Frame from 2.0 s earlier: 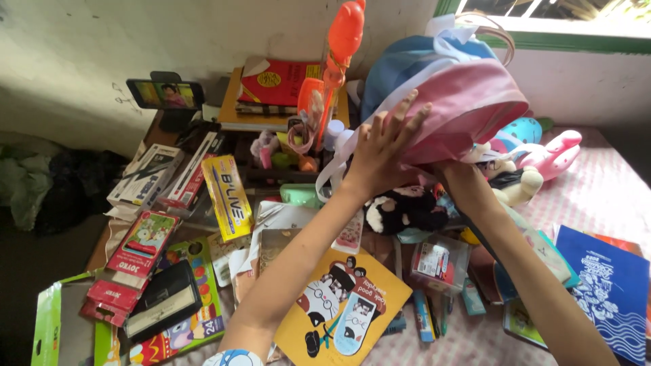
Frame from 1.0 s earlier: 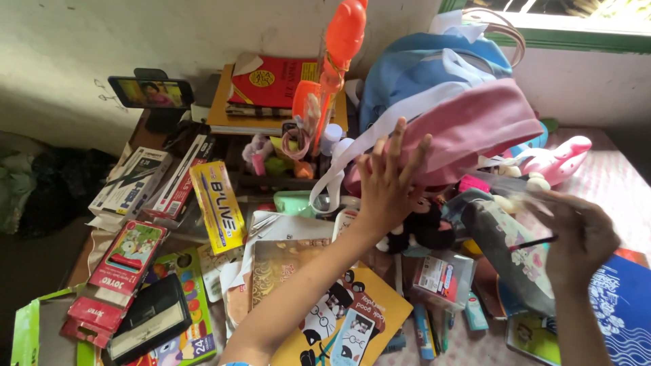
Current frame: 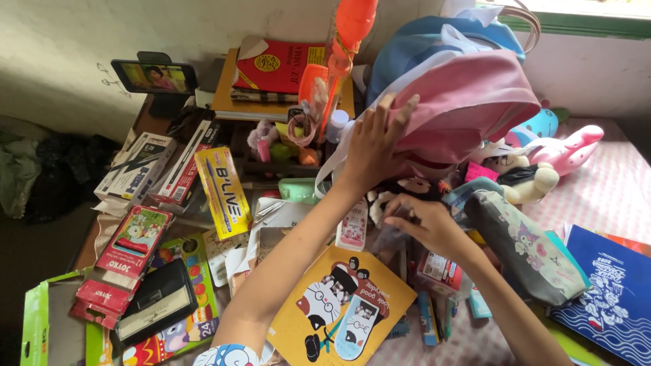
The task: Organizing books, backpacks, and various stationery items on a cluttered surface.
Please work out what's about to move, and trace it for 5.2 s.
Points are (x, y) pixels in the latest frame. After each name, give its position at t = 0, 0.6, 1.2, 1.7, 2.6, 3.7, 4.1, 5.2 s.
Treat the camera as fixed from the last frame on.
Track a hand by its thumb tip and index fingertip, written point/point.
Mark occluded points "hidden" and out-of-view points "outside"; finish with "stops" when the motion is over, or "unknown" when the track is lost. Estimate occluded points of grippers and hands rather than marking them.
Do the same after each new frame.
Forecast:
pink backpack: (458, 110) (454, 107) (460, 105) (458, 110) (424, 105) (424, 104) (433, 114) (597, 43)
black and white plush toy: (405, 200) (403, 207) (434, 210) stops
clear plastic wrapper: (390, 236) (395, 253) stops
left hand: (409, 155)/(414, 97) (417, 151)/(410, 92) (427, 141)/(399, 83) (423, 115)/(393, 63) (463, 124)/(464, 104) (519, 122)/(513, 110) (477, 148)/(472, 136) (477, 38)/(470, 33)
right hand: (390, 221)/(391, 213) (406, 226)/(413, 193) (433, 174)/(423, 149) (469, 162)/(469, 151) (463, 147)/(462, 138) (403, 169)/(408, 164) (505, 141)/(500, 136) outside

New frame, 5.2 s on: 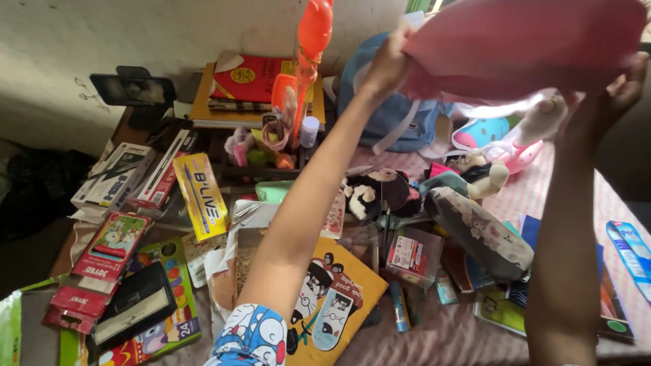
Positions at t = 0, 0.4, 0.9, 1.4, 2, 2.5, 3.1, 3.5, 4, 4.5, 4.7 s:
pink backpack: (524, 49) (469, 86) (507, 118) (418, 99) (416, 102) (422, 108) (416, 125) (422, 117) (420, 110) (406, 115) (410, 118)
left hand: (424, 47)/(418, 43) (380, 58)/(380, 61) (420, 137)/(399, 85) (362, 116)/(351, 110) (363, 110)/(339, 101) (407, 142)/(438, 127) (400, 169)/(421, 146) (397, 172)/(409, 152) (396, 166)/(415, 141) (378, 137)/(398, 121) (380, 141)/(398, 124)
right hand: (619, 65)/(636, 51) (565, 94)/(557, 67) (538, 103)/(531, 96) (480, 101)/(469, 111) (455, 114)/(455, 100) (482, 95)/(479, 113) (372, 82)/(395, 59) (399, 65)/(404, 65) (392, 36)/(406, 7) (466, 108)/(466, 106) (464, 147)/(464, 141)

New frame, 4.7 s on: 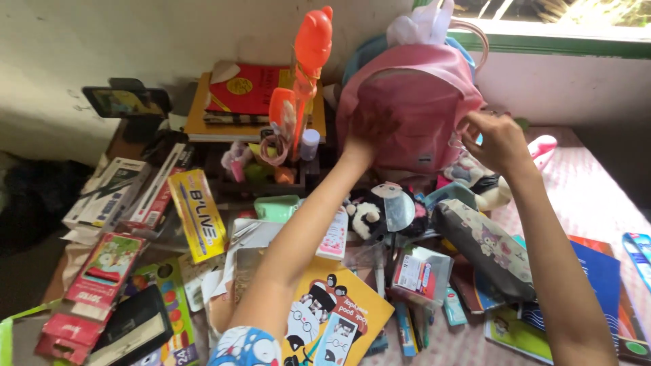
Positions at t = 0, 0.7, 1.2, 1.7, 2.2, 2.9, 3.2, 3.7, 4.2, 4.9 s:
gray cartoon-print pencil case: (485, 247) (485, 247) (485, 247) (491, 234) (499, 155) (387, 159) (512, 169) (473, 180) (491, 183) (471, 179)
light blue pencil case: (450, 196) (450, 196) (450, 196) (450, 196) (450, 196) (450, 196) (450, 196) (450, 196) (450, 196) (483, 163)
yellow cartoon notebook: (325, 320) (325, 320) (318, 311) (299, 290) (296, 296) stops
left hand: (379, 133)/(397, 115) (317, 274)/(304, 256) (358, 351)/(385, 331) (293, 362)/(341, 283) (346, 231)/(332, 234) (321, 221)/(316, 216) (310, 200)/(313, 209) (320, 191)/(318, 198) (312, 187)/(315, 196) (319, 195)/(318, 199)
right hand: (462, 136)/(462, 130) (377, 206)/(371, 187) (453, 214)/(457, 168) (472, 217)/(485, 194) (499, 176)/(492, 159) (389, 179)/(378, 180) (509, 169)/(507, 156) (464, 171)/(493, 171) (440, 193)/(472, 181) (511, 154)/(523, 144)

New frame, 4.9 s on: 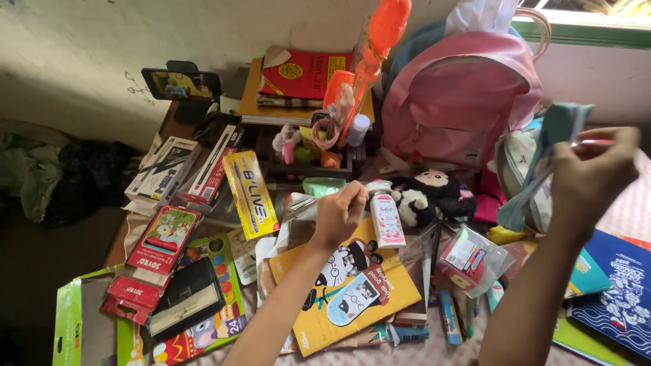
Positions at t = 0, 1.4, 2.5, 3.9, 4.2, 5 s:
light blue pencil case: (544, 166) (371, 166) (355, 182) (357, 190) (361, 195) (364, 183)
left hand: (363, 191)/(362, 196) (342, 186)/(342, 148) (317, 185)/(337, 167) (325, 191)/(342, 173) (323, 193)/(331, 176) (326, 192)/(336, 182)
right hand: (569, 158)/(584, 149) (393, 160)/(396, 154) (413, 179)/(414, 166) (348, 211)/(363, 210) (347, 214)/(346, 208) (429, 235)/(424, 224)

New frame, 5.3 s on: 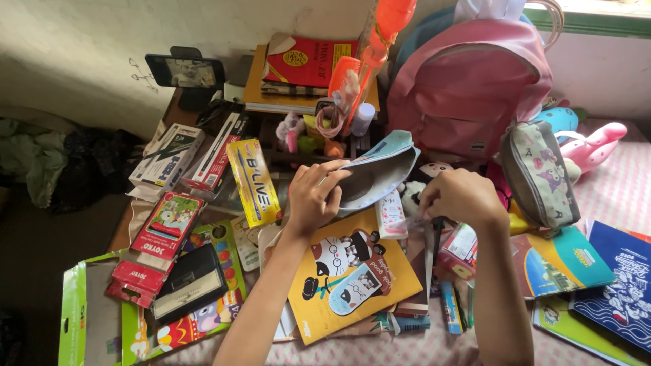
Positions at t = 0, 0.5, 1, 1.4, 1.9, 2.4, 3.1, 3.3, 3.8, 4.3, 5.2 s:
pen in clear packaging: (427, 239) (393, 161) (363, 162) (371, 157) (370, 165) (364, 173) (355, 167) (360, 176) (361, 179) hidden hidden
left hand: (336, 183)/(346, 173) (339, 184)/(349, 176) (353, 183)/(351, 177) (354, 185)/(353, 179) (348, 184)/(348, 182) (338, 181)/(340, 182) (340, 180)/(339, 183) (343, 185)/(341, 188) (345, 187)/(342, 187) stops
right hand: (431, 217)/(426, 211) (419, 161)/(423, 152) (379, 164)/(374, 163) (379, 169)/(377, 167) (379, 180)/(382, 157) (390, 181)/(386, 171) (395, 202)/(375, 190) (388, 205)/(363, 191) (391, 197)/(371, 180) (389, 183)/(386, 175) (451, 204)/(445, 202)

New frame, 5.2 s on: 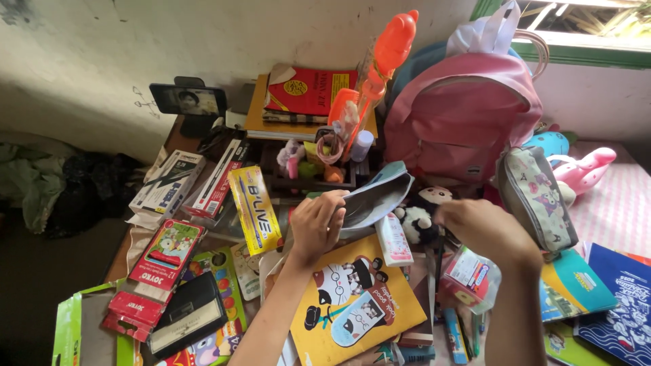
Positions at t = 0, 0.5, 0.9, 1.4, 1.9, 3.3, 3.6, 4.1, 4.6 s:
light blue pencil case: (370, 198) (373, 199) (372, 198) (368, 196) (369, 191) (380, 178) (365, 191) (351, 207) (351, 205)
black and white plush toy: (425, 213) (425, 213) (425, 213) (425, 213) (425, 213) (425, 213) (425, 213) (427, 215) (440, 182)
thin dark pen: (437, 266) (438, 265) (421, 180) (364, 196) hidden hidden hidden hidden hidden
left hand: (343, 206)/(342, 202) (342, 206)/(342, 201) (338, 204)/(343, 199) (336, 202)/(343, 198) (333, 203)/(340, 197) (376, 253)/(360, 178) (353, 212)/(339, 163) (351, 208)/(340, 170) (341, 199)/(336, 167)
right hand: (446, 222)/(441, 220) (443, 241)/(438, 238) (441, 175)/(442, 172) (368, 196)/(371, 188) (370, 218)/(369, 194) (362, 202)/(376, 192) (351, 231)/(361, 216) (433, 235)/(408, 192) (463, 175)/(477, 173)

